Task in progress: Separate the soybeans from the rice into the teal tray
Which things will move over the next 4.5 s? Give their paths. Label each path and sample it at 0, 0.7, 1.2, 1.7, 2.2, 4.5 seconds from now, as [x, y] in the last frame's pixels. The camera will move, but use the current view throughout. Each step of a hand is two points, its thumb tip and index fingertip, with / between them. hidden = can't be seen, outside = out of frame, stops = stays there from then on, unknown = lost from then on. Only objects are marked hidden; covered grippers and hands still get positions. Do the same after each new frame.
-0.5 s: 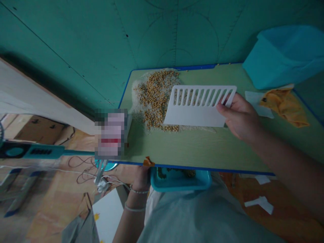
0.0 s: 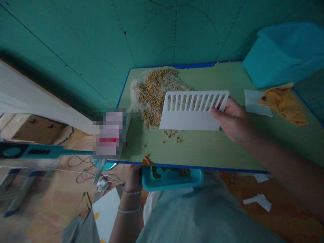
white slotted plastic scraper: [193, 111] [183, 130] [186, 143] [187, 144] [188, 150] [180, 129]
small teal tray: [178, 178] [175, 178] [180, 178] [182, 179] [185, 179] hidden
right hand: [209, 111]/[210, 105] [199, 128]/[197, 123] [203, 140]/[200, 136] [205, 142]/[203, 141] [206, 147]/[204, 146] [195, 133]/[196, 132]

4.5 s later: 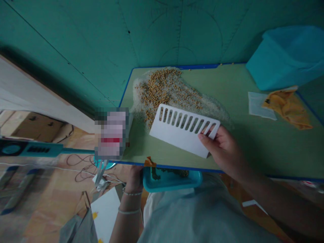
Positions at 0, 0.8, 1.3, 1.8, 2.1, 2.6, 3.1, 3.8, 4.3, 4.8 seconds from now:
white slotted plastic scraper: [184, 130] [207, 97] [167, 94] [178, 110] [185, 122] [198, 122] [252, 117] [266, 118] [246, 123] [229, 133]
small teal tray: hidden [176, 179] [178, 180] [180, 180] [180, 180] [183, 180] [187, 180] [188, 180] stops
right hand: [199, 134]/[200, 134] [221, 106]/[227, 98] [184, 95]/[187, 89] [190, 104]/[195, 103] [196, 113]/[204, 113] [215, 120]/[223, 118] [263, 123]/[266, 112] [280, 121]/[285, 111] [261, 128]/[263, 113] [247, 135]/[246, 123]

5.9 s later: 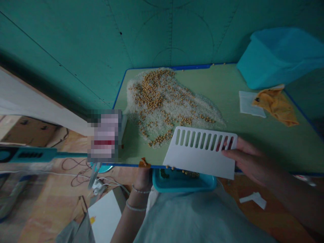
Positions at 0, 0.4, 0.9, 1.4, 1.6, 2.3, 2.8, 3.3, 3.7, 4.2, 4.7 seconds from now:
white slotted plastic scraper: [202, 152] [208, 132] [190, 122] [185, 124] [185, 131] [195, 134] [193, 136] [193, 144] [193, 149] [186, 124] [179, 135]
small teal tray: [184, 180] [180, 180] [176, 180] [174, 180] [174, 180] [179, 179] [179, 180] [179, 180] [180, 180] [173, 180] [165, 182]
pile of soybeans and rice: [163, 103] [162, 104] [160, 102] [158, 103] [160, 102] [162, 104] [161, 104] [161, 104] [161, 103] [158, 102] [157, 100]
left hand: [153, 160]/[151, 155] [151, 162]/[148, 154] [149, 163]/[146, 154] [147, 163]/[144, 157] [145, 163]/[143, 157] [150, 163]/[149, 156] [151, 162]/[149, 156] [152, 162]/[149, 154] [152, 163]/[151, 155] [147, 164]/[143, 157] [140, 168]/[137, 162]
right hand: [219, 150]/[214, 143] [226, 134]/[225, 124] [207, 121]/[206, 110] [200, 123]/[198, 115] [201, 127]/[199, 119] [213, 132]/[209, 123] [209, 134]/[206, 125] [209, 140]/[206, 134] [209, 146]/[205, 140] [201, 125]/[202, 115] [194, 132]/[194, 124]

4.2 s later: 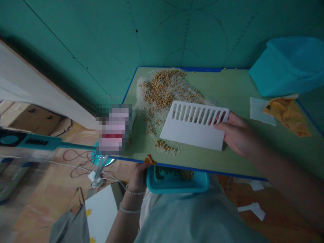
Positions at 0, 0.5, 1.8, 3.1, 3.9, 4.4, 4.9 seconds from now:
white slotted plastic scraper: [195, 125] [188, 135] [190, 149] [194, 142] [167, 148] [181, 131] [215, 109]
small teal tray: [178, 180] [169, 180] [172, 180] stops
left hand: [152, 161]/[149, 154] [144, 164]/[142, 159] [147, 165]/[146, 153] [148, 164]/[148, 153] stops
right hand: [212, 127]/[213, 117] [204, 133]/[204, 125] [206, 146]/[204, 141] [210, 141]/[209, 132] [183, 153]/[181, 147] [193, 137]/[196, 134] [224, 119]/[229, 110]

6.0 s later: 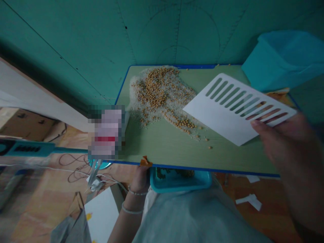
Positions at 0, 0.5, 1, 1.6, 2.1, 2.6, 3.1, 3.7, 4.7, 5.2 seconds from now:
white slotted plastic scraper: [235, 108] [262, 134] [239, 153] [236, 114] [217, 124] [212, 132] [215, 130] [213, 131] [208, 143] [209, 151]
small teal tray: [181, 180] [186, 180] [187, 180] [187, 180] [182, 180] stops
left hand: [154, 162]/[150, 155] [157, 158]/[153, 156] [159, 158]/[154, 154] [158, 159]/[155, 154] [153, 160]/[150, 154] [152, 161]/[150, 153] [154, 161]/[152, 154] [152, 162]/[150, 155] [154, 160]/[150, 156] [155, 160]/[153, 154]
right hand: [246, 120]/[255, 106] [276, 138]/[280, 124] [258, 158]/[259, 145] [248, 120]/[257, 110] [234, 125]/[237, 116] [231, 132]/[232, 125] [234, 132]/[235, 122] [233, 133]/[234, 122] [228, 142]/[225, 133] [230, 150]/[225, 140]

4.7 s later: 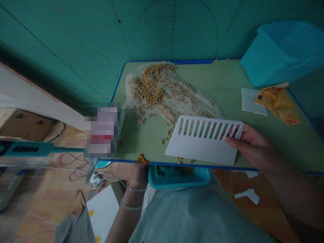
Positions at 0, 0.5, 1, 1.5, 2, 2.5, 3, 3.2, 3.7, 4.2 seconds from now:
white slotted plastic scraper: [205, 140] [206, 147] [210, 143] [211, 141] [209, 132] [195, 116] [186, 121] [185, 125] [189, 121] [187, 125]
right hand: [224, 138]/[222, 130] [226, 146]/[221, 137] [228, 141]/[225, 132] [231, 142]/[230, 131] [226, 134]/[228, 124] [210, 117]/[213, 110] [201, 120]/[205, 113] [200, 123]/[203, 115] [204, 120]/[208, 112] [201, 123]/[204, 116]

